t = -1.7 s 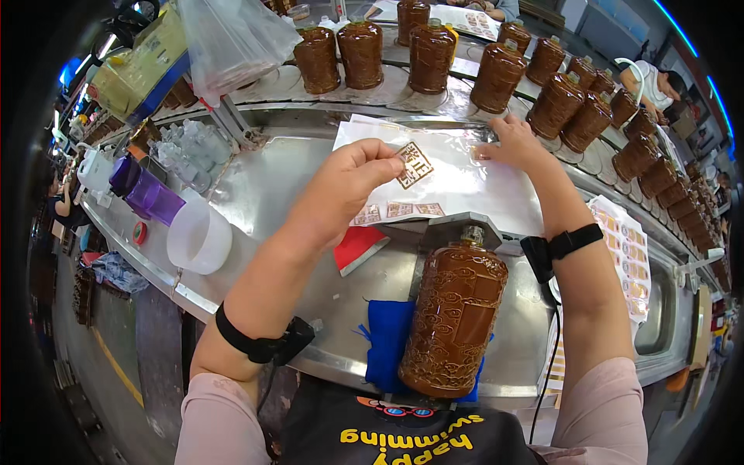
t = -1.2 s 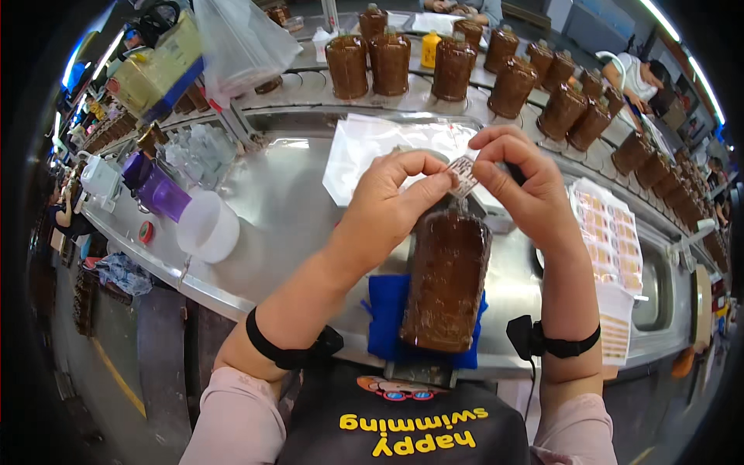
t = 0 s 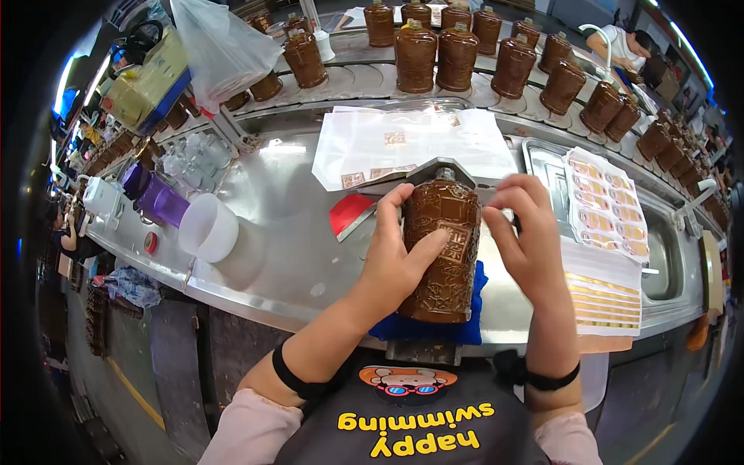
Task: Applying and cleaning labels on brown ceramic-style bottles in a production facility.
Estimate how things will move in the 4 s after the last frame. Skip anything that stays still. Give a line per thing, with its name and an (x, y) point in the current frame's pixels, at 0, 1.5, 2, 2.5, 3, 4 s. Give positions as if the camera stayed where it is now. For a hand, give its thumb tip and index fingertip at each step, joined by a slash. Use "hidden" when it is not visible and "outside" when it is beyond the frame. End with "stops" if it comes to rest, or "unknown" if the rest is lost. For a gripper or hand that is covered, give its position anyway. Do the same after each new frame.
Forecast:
right hand: (482, 229)/(490, 218) (456, 288)/(463, 244) stops

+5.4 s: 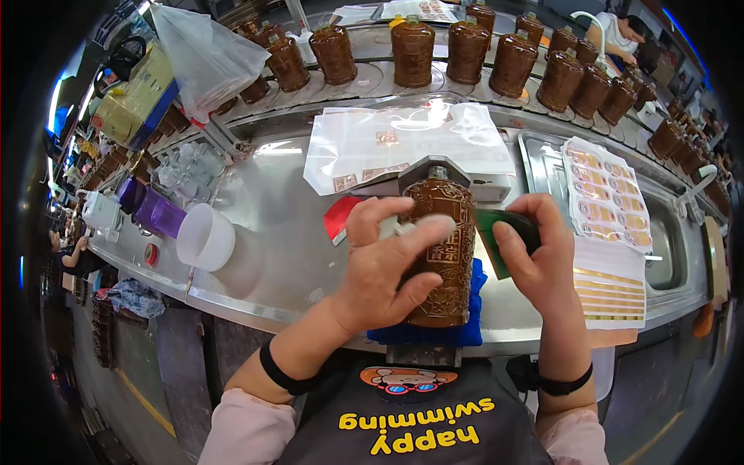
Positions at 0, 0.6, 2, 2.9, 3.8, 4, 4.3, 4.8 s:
brown embossed ceramic bottle: (436, 250) (433, 251) (443, 238) (419, 229) (411, 223) (414, 226) (413, 222) (424, 225)
square gold character label: (444, 243) (442, 241) (457, 222) hidden (428, 211) (429, 212) (420, 205) (450, 218)
green scraper with black grip: (503, 238) (457, 264) (500, 195) (520, 257) hidden hidden hidden hidden
thin gold strip label: hidden hidden hidden (603, 263) (561, 242) (562, 237) (568, 229) (575, 207)
left hand: (444, 277)/(439, 221) (430, 324)/(405, 262) (440, 293)/(417, 234) (414, 291)/(396, 223) (397, 280)/(365, 220) (395, 283)/(364, 222) (389, 279)/(370, 224) (418, 291)/(386, 227)
right hand: (501, 227)/(511, 207) (446, 256)/(450, 241) (483, 182)/(483, 180) (524, 244)/(525, 231) (581, 247)/(589, 228) (581, 233)/(590, 214) (582, 224)/(587, 215) (595, 214)/(599, 216)

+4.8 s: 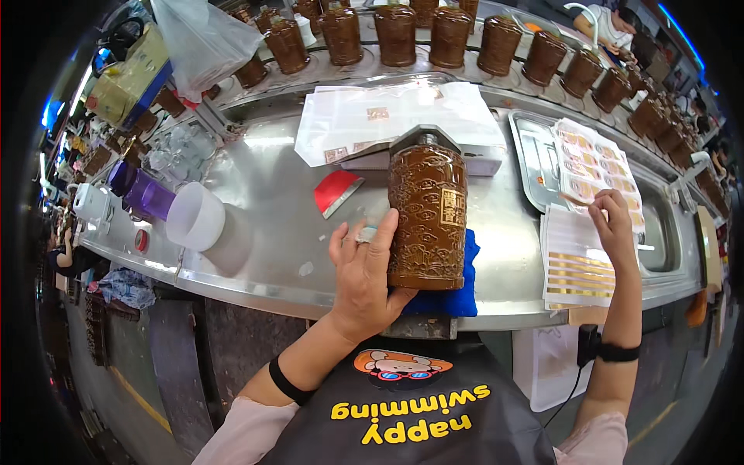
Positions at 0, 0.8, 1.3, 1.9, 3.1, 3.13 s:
brown embossed ceramic bottle: (427, 214) (430, 211) (427, 213) (411, 199) (402, 191) (402, 191)
thin gold strip label: (575, 201) (497, 255) (476, 274) (398, 258) (385, 242) (384, 242)
left hand: (418, 283)/(387, 214) (417, 272)/(399, 214) (425, 286)/(392, 217) (382, 265)/(379, 268) (375, 254)/(365, 259) (375, 254)/(365, 259)
right hand: (593, 209)/(598, 212) (521, 265)/(525, 262) (500, 282)/(506, 275) (444, 271)/(455, 266) (440, 256)/(448, 252) (440, 255)/(448, 251)

